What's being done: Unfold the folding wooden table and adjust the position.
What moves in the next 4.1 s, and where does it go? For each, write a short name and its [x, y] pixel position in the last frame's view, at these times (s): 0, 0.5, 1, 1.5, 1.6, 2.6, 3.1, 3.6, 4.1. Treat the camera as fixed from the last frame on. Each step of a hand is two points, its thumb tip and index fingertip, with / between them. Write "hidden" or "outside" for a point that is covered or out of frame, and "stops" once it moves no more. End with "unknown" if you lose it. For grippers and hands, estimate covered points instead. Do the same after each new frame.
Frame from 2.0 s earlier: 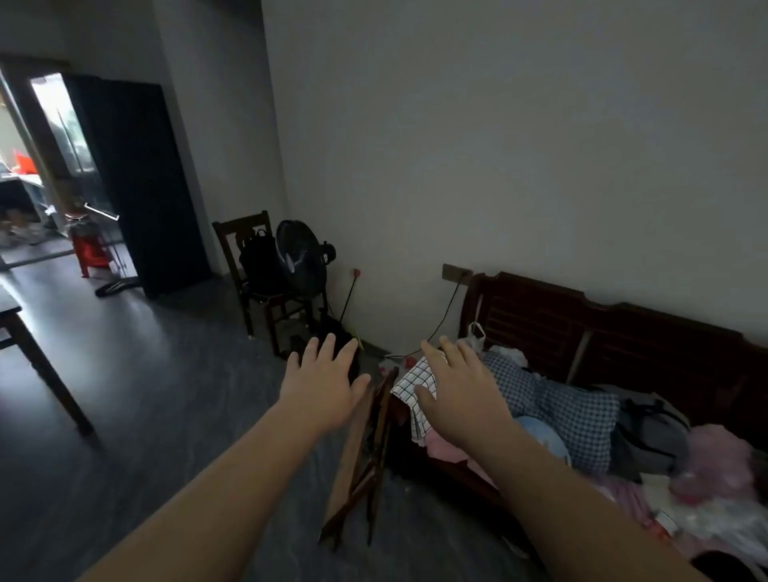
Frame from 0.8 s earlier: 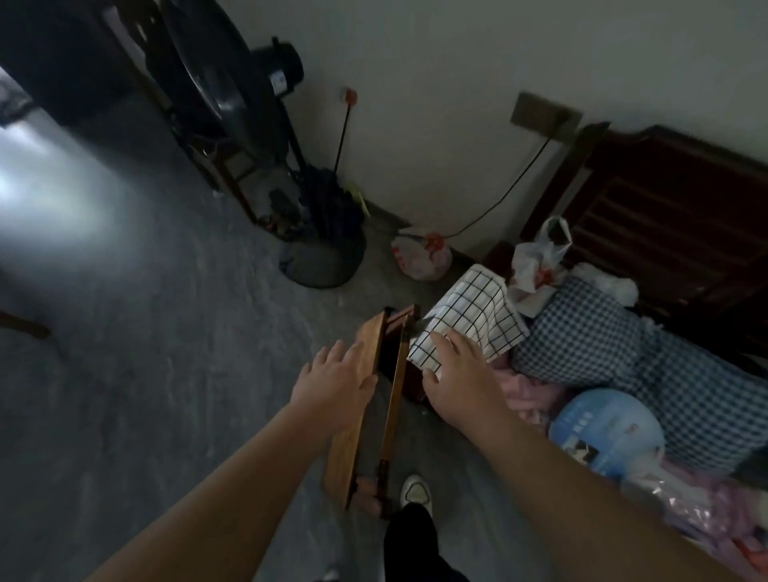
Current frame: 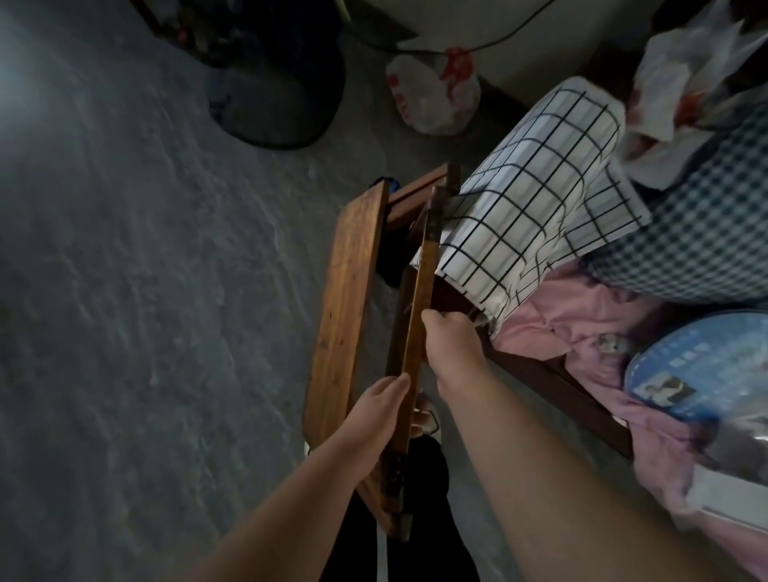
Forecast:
folding wooden table: [382, 342] [355, 322] [312, 363] [182, 520] [150, 573] outside outside outside outside
left hand: [412, 377]/[421, 391] [358, 378]/[365, 391] [270, 459]/[284, 474] outside outside outside outside outside outside
right hand: [426, 311]/[416, 324] [374, 302]/[352, 306] [248, 370]/[229, 387] outside outside outside outside outside outside

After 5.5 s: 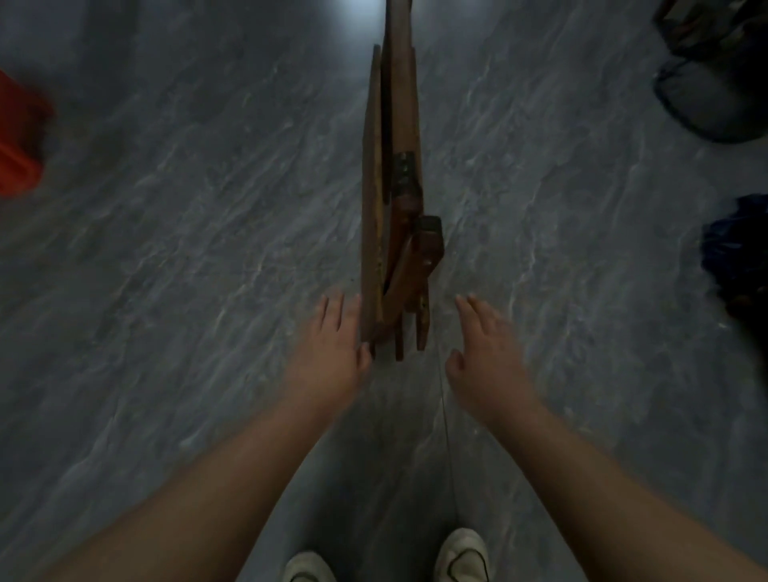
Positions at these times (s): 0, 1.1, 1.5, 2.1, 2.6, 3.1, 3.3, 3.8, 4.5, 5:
folding wooden table: [396, 198] [397, 196] [389, 179] [357, 148] [328, 144] [331, 138] [345, 113] [338, 129] [343, 191] [337, 232]
left hand: [364, 340]/[351, 291] [330, 328]/[319, 270] [248, 315]/[249, 247] [172, 272]/[197, 186] [123, 265]/[151, 166] [109, 207]/[151, 110] [173, 221]/[207, 129] [207, 297]/[230, 189] [236, 367]/[272, 289] [254, 388]/[279, 330]
right hand: [454, 351]/[462, 295] [474, 334]/[485, 273] [547, 317]/[545, 246] [596, 282]/[563, 200] [551, 220]/[495, 134] [567, 194]/[482, 96] [569, 205]/[482, 113] [485, 271]/[438, 171] [478, 370]/[418, 291] [442, 397]/[400, 340]

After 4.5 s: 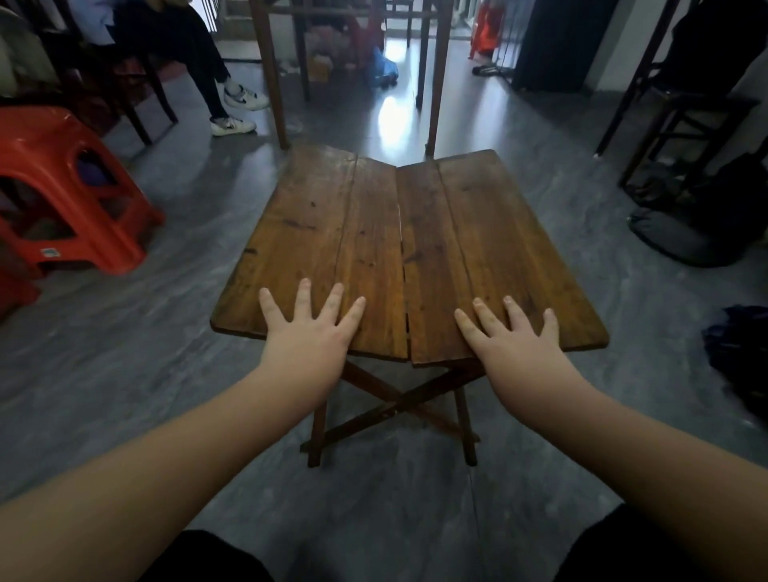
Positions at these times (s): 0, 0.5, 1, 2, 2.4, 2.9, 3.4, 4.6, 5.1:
folding wooden table: [403, 246] [392, 280] [392, 287] [392, 279] [391, 277] [391, 277] [391, 277] [389, 274] [380, 283]
left hand: [325, 345]/[362, 286] [320, 389]/[352, 333] [331, 401]/[354, 343] [382, 370]/[362, 326] [374, 382]/[365, 338] [375, 226]/[355, 200] [621, 59]/[542, 59] [529, 281]/[483, 283] [518, 301]/[478, 300]
right hand: [506, 363]/[459, 298] [476, 409]/[443, 347] [484, 424]/[447, 368] [451, 366]/[456, 326] [459, 383]/[455, 338] [535, 238]/[515, 192] outside/[692, 29] [509, 238]/[467, 225] [501, 253]/[459, 240]

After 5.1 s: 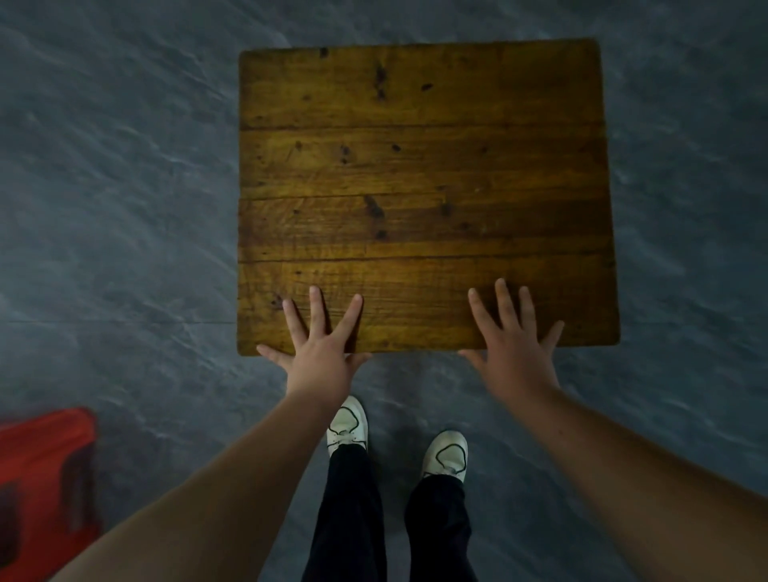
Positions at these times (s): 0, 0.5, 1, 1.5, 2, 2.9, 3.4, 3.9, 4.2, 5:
folding wooden table: [425, 194] [405, 161] [409, 128] [421, 111] [423, 92] [423, 56] stops
left hand: [370, 349]/[360, 294] [341, 308]/[333, 251] [348, 272]/[340, 216] [365, 257]/[356, 201] [364, 238]/[357, 182] [365, 160]/[361, 117] [391, 88]/[378, 51] [389, 80]/[377, 49] outside unknown
right hand: [458, 348]/[476, 288] [428, 313]/[449, 259] [437, 279]/[455, 223] [454, 260]/[470, 202] [452, 239]/[470, 181] [480, 144]/[487, 119] [453, 97]/[471, 62] [457, 84]/[467, 56] outside unknown

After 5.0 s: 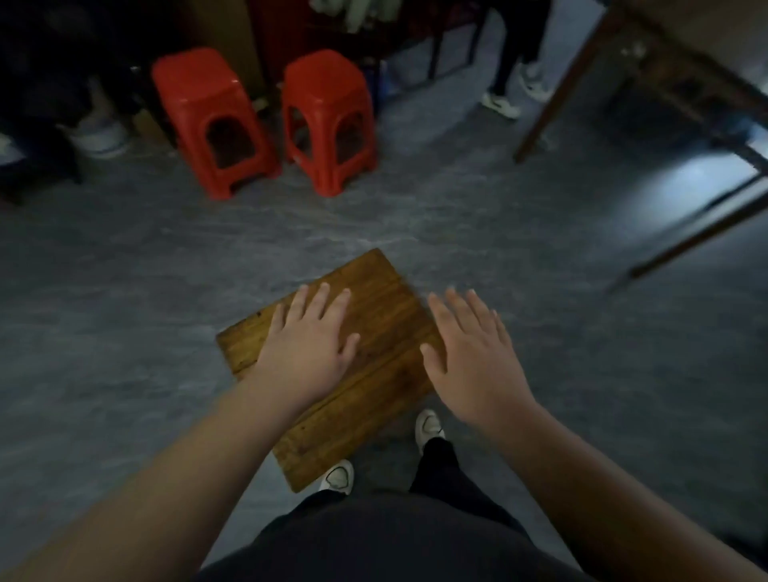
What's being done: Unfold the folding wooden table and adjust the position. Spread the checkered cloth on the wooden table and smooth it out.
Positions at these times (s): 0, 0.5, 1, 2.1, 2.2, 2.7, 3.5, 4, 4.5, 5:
left hand: [358, 329]/[344, 283] [597, 507]/[618, 436] outside outside outside outside outside outside outside outside
right hand: [424, 340]/[436, 290] outside/[736, 563] outside outside outside outside outside outside outside outside

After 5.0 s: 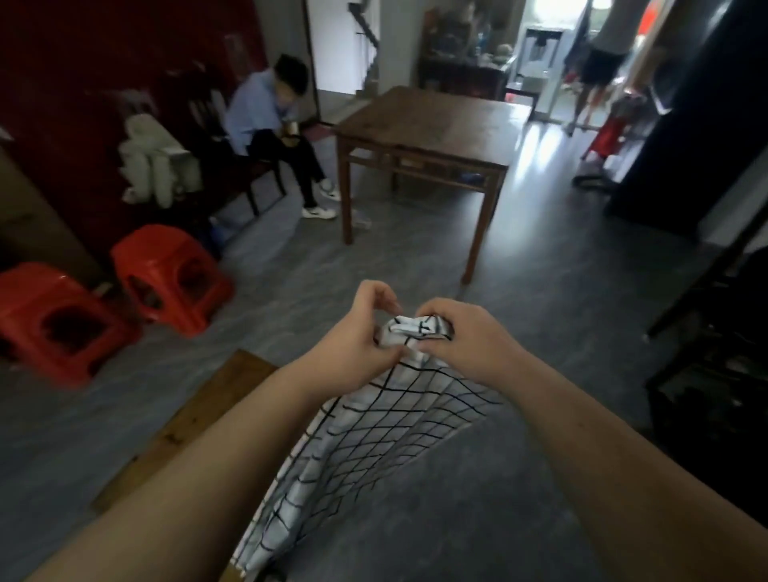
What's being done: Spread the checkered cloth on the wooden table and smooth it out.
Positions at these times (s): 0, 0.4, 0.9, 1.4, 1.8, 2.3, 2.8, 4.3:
white checkered cloth: [372, 426] [308, 320] [300, 282] [210, 324] [47, 418] outside outside outside
left hand: [406, 348]/[393, 308] [241, 358]/[226, 337] [182, 361]/[182, 362] [92, 373]/[90, 351] outside outside outside outside
right hand: [415, 345]/[414, 320] [340, 251]/[345, 246] [327, 218]/[327, 214] [285, 270]/[281, 265] [155, 337]/[140, 314] outside outside outside

